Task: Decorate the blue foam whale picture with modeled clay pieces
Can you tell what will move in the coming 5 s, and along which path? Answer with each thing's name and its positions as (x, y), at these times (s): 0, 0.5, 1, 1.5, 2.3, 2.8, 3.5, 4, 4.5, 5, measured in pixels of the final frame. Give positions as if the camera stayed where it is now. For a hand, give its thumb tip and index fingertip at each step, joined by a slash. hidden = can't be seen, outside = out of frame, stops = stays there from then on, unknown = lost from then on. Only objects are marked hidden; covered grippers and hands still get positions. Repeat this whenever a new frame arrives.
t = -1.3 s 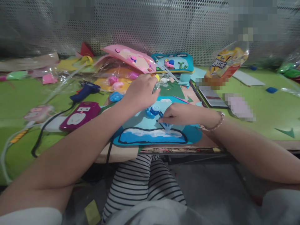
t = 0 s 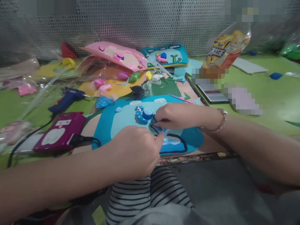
thin black clay strip: (154, 124) (154, 123) (156, 122) stops
left hand: (154, 149)/(161, 137) (154, 147)/(160, 134) (151, 146)/(158, 134) (155, 140)/(162, 129) (154, 141)/(162, 130) (156, 141)/(162, 130) (155, 141)/(160, 135) (157, 142)/(164, 133) (156, 140)/(163, 134) (157, 142)/(161, 133)
right hand: (157, 125)/(167, 127) (156, 126)/(166, 127) (154, 117)/(165, 119) (155, 115)/(166, 118) (162, 119)/(178, 119) (162, 120)/(174, 123) (160, 126)/(170, 129) (161, 126)/(172, 130) (160, 125)/(169, 130) (161, 124)/(171, 128)

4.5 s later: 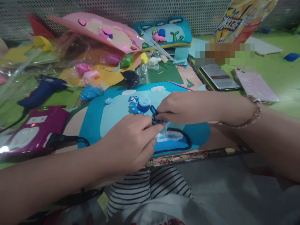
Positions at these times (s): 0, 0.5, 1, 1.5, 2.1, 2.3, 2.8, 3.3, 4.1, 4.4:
left hand: (154, 138)/(163, 129) (155, 139)/(160, 128) (154, 137)/(162, 123) (153, 135)/(162, 118) (151, 132)/(157, 120) (151, 132)/(156, 122) (151, 131)/(157, 122) (151, 132)/(156, 123) stops
right hand: (159, 118)/(169, 124) (159, 118)/(171, 122) (155, 110)/(169, 114) (156, 108)/(170, 112) (162, 113)/(177, 118) (162, 114)/(175, 121) (163, 116)/(174, 123) (163, 113)/(177, 120) stops

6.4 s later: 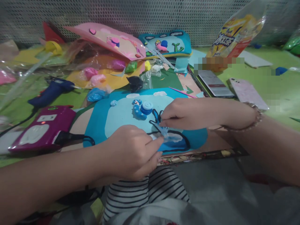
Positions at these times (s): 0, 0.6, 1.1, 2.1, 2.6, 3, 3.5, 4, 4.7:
left hand: (159, 153)/(162, 141) (158, 146)/(155, 141) (158, 143)/(154, 140) (158, 149)/(165, 136) (159, 149)/(164, 136) (159, 150)/(164, 137) (159, 150)/(165, 137) (160, 150)/(166, 135) (162, 150)/(167, 132)
right hand: (161, 125)/(176, 130) (158, 126)/(173, 132) (158, 124)/(176, 127) (167, 123)/(180, 129) (166, 125)/(178, 131) (165, 126)/(176, 133) (166, 125)/(175, 132) (170, 125)/(176, 127) (172, 124)/(180, 130)

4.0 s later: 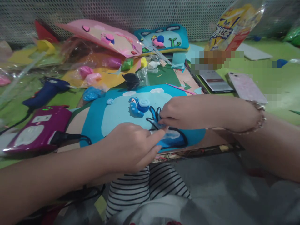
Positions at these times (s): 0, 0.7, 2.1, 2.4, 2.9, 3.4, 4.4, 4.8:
left hand: (158, 147)/(164, 132) (160, 148)/(164, 129) (161, 148)/(164, 127) (160, 148)/(164, 127) (162, 148)/(164, 128) (158, 142)/(158, 126) stops

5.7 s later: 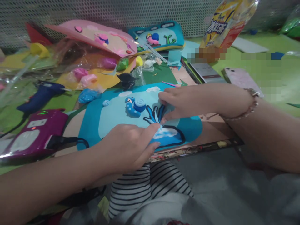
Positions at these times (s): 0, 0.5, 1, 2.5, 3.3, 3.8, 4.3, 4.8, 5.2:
left hand: (155, 142)/(157, 126) (152, 138)/(155, 124) (163, 143)/(164, 116) (158, 131)/(153, 113) (156, 129)/(153, 113) (156, 129)/(153, 113) (156, 129)/(153, 113) (142, 111)/(150, 99) (125, 86)/(120, 72)
right hand: (163, 121)/(166, 107) (158, 87)/(167, 90) unknown

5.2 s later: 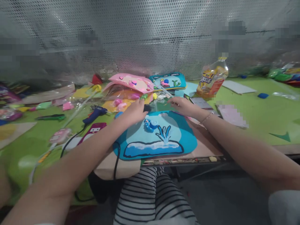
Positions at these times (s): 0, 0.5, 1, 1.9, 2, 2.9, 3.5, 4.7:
black clay lump in clear wrapper: (147, 108) (151, 106) (155, 111) (154, 109) (151, 108) (151, 108) hidden hidden
small pinch of black clay: hidden hidden hidden hidden (174, 97) (166, 107) (165, 110) (167, 98)
left hand: (146, 112)/(143, 103) (148, 108)/(151, 104) (154, 110)/(157, 109) (154, 110)/(156, 109) (151, 107)/(153, 107) (154, 110)/(155, 103) (153, 103)/(157, 103) (162, 119)/(164, 116)
right hand: (172, 105)/(166, 105) (167, 110)/(158, 105) (162, 111)/(158, 109) (167, 107)/(167, 108) (173, 97)/(173, 98) (162, 108)/(165, 110) (160, 113)/(171, 112) (168, 101)/(163, 99)

